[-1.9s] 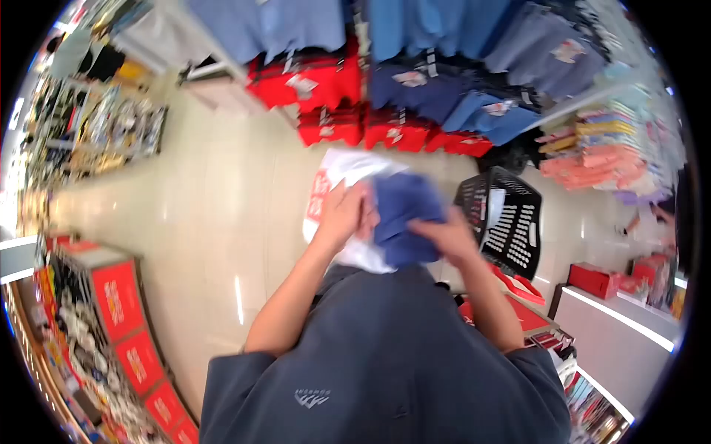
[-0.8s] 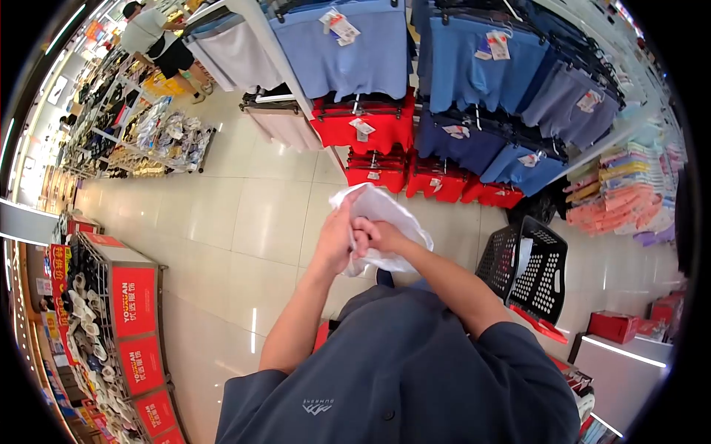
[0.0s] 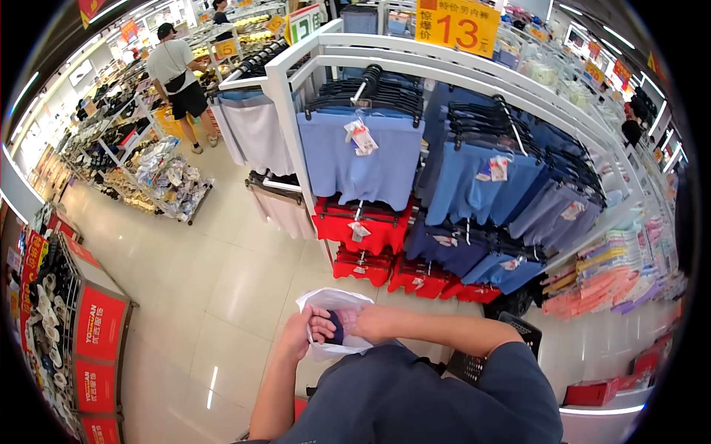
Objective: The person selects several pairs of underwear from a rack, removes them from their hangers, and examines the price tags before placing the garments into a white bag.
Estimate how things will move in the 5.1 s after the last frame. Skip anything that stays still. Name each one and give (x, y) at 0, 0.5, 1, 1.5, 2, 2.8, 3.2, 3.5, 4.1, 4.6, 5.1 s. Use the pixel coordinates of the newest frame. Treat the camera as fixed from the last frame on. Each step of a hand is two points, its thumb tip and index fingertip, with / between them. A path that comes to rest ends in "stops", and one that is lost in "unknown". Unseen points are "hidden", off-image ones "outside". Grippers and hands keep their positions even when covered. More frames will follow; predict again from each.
white plastic bag with red logo: (336, 320) (339, 285) (330, 253) (264, 265) (220, 245) (230, 234) (295, 260) (365, 300) (493, 320) (553, 296) (554, 279)
navy blue underwear: (334, 327) (340, 277) hidden hidden hidden hidden hidden hidden hidden hidden hidden
red underwear: (361, 230) (361, 230) (361, 230) (354, 233) (336, 251) (269, 281) (321, 315) (369, 349) (454, 360) (511, 332) (522, 323)
black clip hanger: (360, 214) (360, 214) (360, 214) (350, 217) (334, 238) (253, 254) (324, 293) (394, 339) (484, 346) (538, 317) (545, 308)
black shopping basket with red handle: (505, 339) (505, 339) (505, 339) (505, 339) (505, 339) (505, 339) (505, 339) (505, 339) (505, 339) (505, 363) (524, 360)
left hand: (305, 303)/(326, 315) (310, 271)/(329, 282) (320, 254)/(327, 268) (278, 256)/(278, 267) (224, 243)/(235, 242) (228, 258)/(246, 250) (292, 294)/(309, 289) (355, 332)/(369, 329) (479, 346)/(485, 345) (539, 310)/(540, 313) (552, 302)/(549, 302)
right hand: (365, 334)/(365, 332) (345, 310)/(348, 309) (373, 229)/(368, 217) (380, 233)/(383, 227) (368, 251)/(369, 253) (282, 275)/(281, 278) (365, 331)/(365, 333) (431, 379)/(423, 378) (502, 395)/(503, 393) (503, 417)/(510, 412) (513, 392)/(511, 393)

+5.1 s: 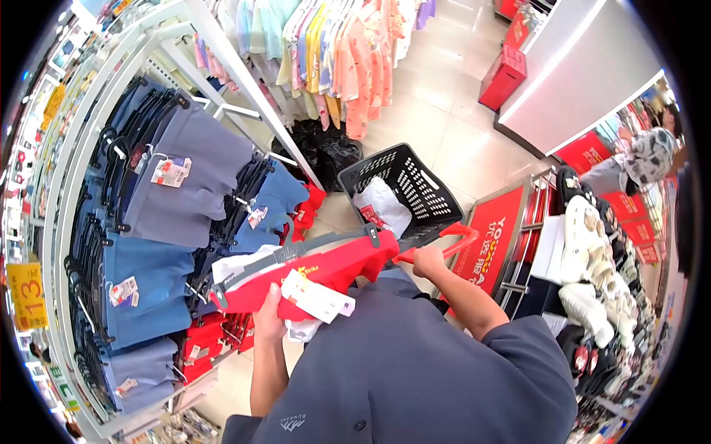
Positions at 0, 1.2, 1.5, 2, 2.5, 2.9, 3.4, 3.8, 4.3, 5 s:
white plastic bag with red logo: (239, 266) (232, 320) (218, 343) (209, 417) (202, 343) (212, 328) (222, 371) (237, 305) (240, 302) (244, 367)
red underwear: (309, 274) (286, 308) (258, 355) (224, 355) (241, 352) (263, 345) (259, 348) (281, 308) (290, 313) (281, 357)
black clip hanger: (294, 251) (266, 287) (245, 338) (216, 309) (224, 319) (281, 270) (267, 276) (280, 359) (262, 353) (206, 320)
black shopping basket with red handle: (400, 198) (292, 258) stops
left hand: (268, 285)/(276, 268) (269, 327)/(269, 310) (241, 359)/(248, 345) (208, 406)/(181, 374) (236, 341)/(235, 332) (247, 331)/(242, 318) (241, 337)/(235, 326) (282, 326)/(269, 309) (292, 301)/(289, 295) (266, 359)/(264, 349)
right hand: (419, 265)/(420, 264) (321, 239)/(308, 234) (273, 341)/(278, 320) (232, 282)/(248, 288) (209, 336)/(196, 326) (224, 348)/(229, 337) (205, 351)/(208, 345) (266, 439)/(263, 430) (274, 312)/(266, 302) (226, 299)/(226, 292)

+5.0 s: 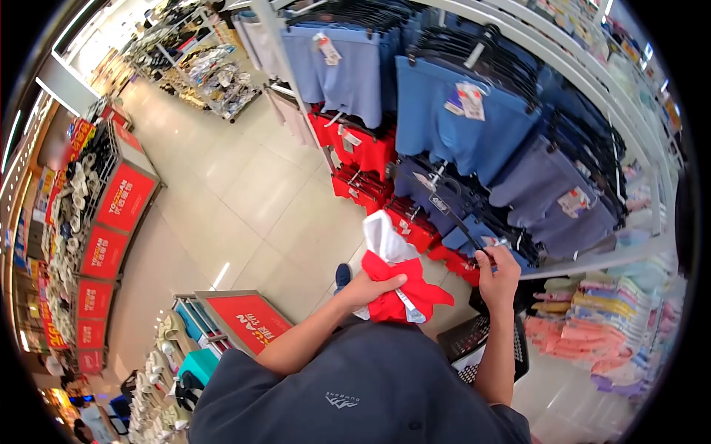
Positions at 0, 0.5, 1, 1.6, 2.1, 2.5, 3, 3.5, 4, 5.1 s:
white plastic bag with red logo: (386, 239) (227, 195) (196, 201) (205, 132) (198, 110) (198, 100) (201, 107) (206, 112) (234, 136) (238, 109)
red underwear: (400, 289) (265, 216) (233, 210) (226, 137) (220, 117) (215, 108) (197, 125) (210, 138) (246, 157) (250, 146)
black clip hanger: (442, 206) (354, 156) (349, 135) stops
left hand: (405, 277)/(403, 265) (256, 207)/(265, 202) (218, 201)/(227, 199) (225, 132)/(233, 132) (216, 108)/(222, 104) (210, 107)/(216, 105) (200, 122)/(208, 121) (210, 128)/(218, 128) (243, 155)/(249, 158) (246, 136)/(250, 131)
right hand: (480, 254)/(485, 254) (380, 170)/(387, 173) (365, 146)/(371, 148) (227, 131)/(231, 117) (228, 113)/(234, 104) (242, 94)/(247, 84) (200, 125)/(208, 119) (215, 146)/(222, 142) (238, 167)/(240, 162) (252, 157)/(258, 156)

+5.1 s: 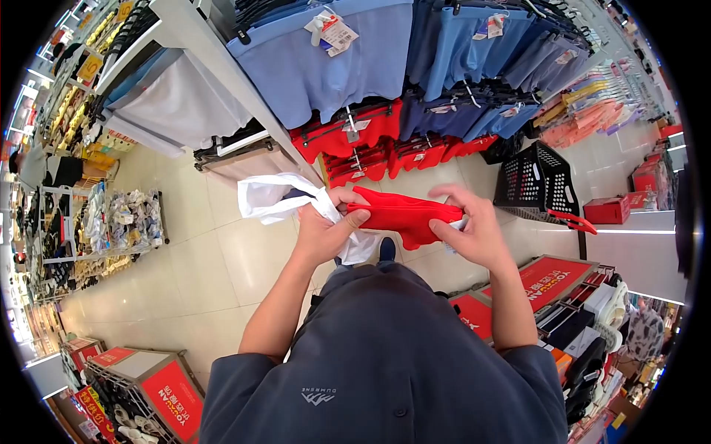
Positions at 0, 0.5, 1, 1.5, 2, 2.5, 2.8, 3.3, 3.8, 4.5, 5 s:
white plastic bag with red logo: (294, 200) (300, 197) (314, 199) (313, 172) (287, 172) (318, 186) (310, 164) (268, 177) (323, 191) (346, 186) (459, 172)
red underwear: (405, 215) (399, 228) (414, 239) (396, 228) (383, 221) (397, 215) (419, 210) (392, 225) (376, 227) (403, 222) (486, 224)
left hand: (366, 214)/(360, 204) (371, 218)/(363, 212) (373, 202)/(367, 204) (362, 182)/(359, 182) (337, 172)/(339, 165) (377, 217)/(376, 185) (357, 220)/(362, 193) (332, 216)/(352, 201) (352, 232)/(358, 228) (393, 207)/(403, 208) (484, 194)/(483, 192)
right hand: (438, 220)/(442, 211) (422, 239)/(426, 234) (506, 231)/(443, 205) (465, 223)/(413, 222) (422, 225)/(402, 216) (436, 213)/(423, 194) (457, 254)/(460, 246) (454, 196)/(455, 194) (399, 187)/(394, 188) (428, 257)/(420, 211) (512, 226)/(502, 218)

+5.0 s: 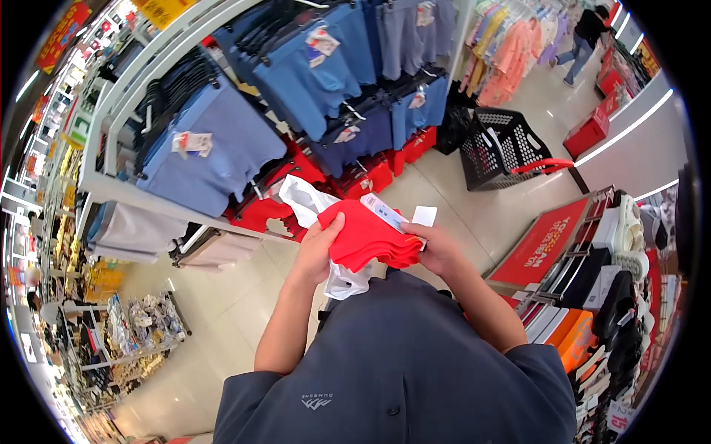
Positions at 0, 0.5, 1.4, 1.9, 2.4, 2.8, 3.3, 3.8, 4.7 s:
white plastic bag with red logo: (309, 205) (389, 175) (413, 118) (441, 95) (459, 99) (469, 121) (474, 136) (457, 169) (460, 174)
navy blue underwear: hidden hidden hidden hidden hidden (469, 127) (463, 143) (457, 161) hidden
red underwear: (370, 235) (426, 216) (456, 125) (477, 110) (493, 114) (496, 120) (477, 157) (439, 185) hidden
left hand: (340, 213)/(352, 208) (410, 199)/(415, 203) (438, 129)/(452, 130) (464, 90)/(467, 96) (471, 104)/(481, 114) (450, 115)/(464, 127) (458, 132)/(463, 138) (436, 158)/(443, 162) (445, 178)/(456, 187)
right hand: (406, 224)/(400, 219) (450, 211)/(453, 200) (446, 135)/(487, 94) (480, 113)/(475, 92) (497, 111)/(479, 107) (498, 116)/(487, 111) (478, 155)/(466, 142) (458, 196)/(453, 187) (521, 148)/(513, 131)

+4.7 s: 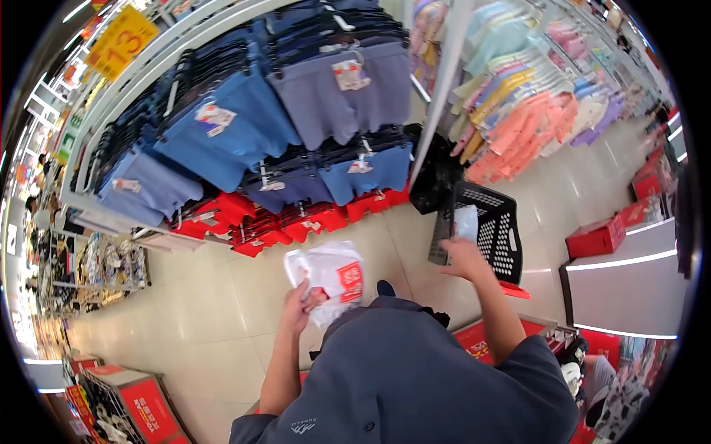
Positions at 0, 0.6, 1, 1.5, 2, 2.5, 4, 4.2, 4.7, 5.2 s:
white plastic bag with red logo: (328, 281) (295, 332) (286, 354) (256, 359) (255, 363) (197, 349) (135, 293) (126, 276) (120, 249) (120, 213)
black shopping basket with red handle: (478, 231) (475, 238) (452, 254) (415, 269) (385, 268) (339, 271) (237, 298) (235, 293) (191, 283) (156, 260)
left hand: (304, 280)/(314, 292) (294, 338)/(297, 344) (290, 359)/(294, 365) (265, 366)/(271, 372) (266, 371)/(270, 372) (203, 353)/(206, 356) (132, 296)/(134, 300) (128, 282)/(130, 286) (119, 253)/(120, 256) (119, 221)/(119, 225)
right hand: (440, 271)/(445, 246) (473, 289)/(476, 287) (427, 280)/(430, 280) (368, 291)/(371, 293) (350, 268)/(350, 269) (275, 270)/(276, 271) (182, 291)/(179, 292) (184, 285)/(181, 287) (149, 267)/(148, 268) (127, 240)/(124, 241)

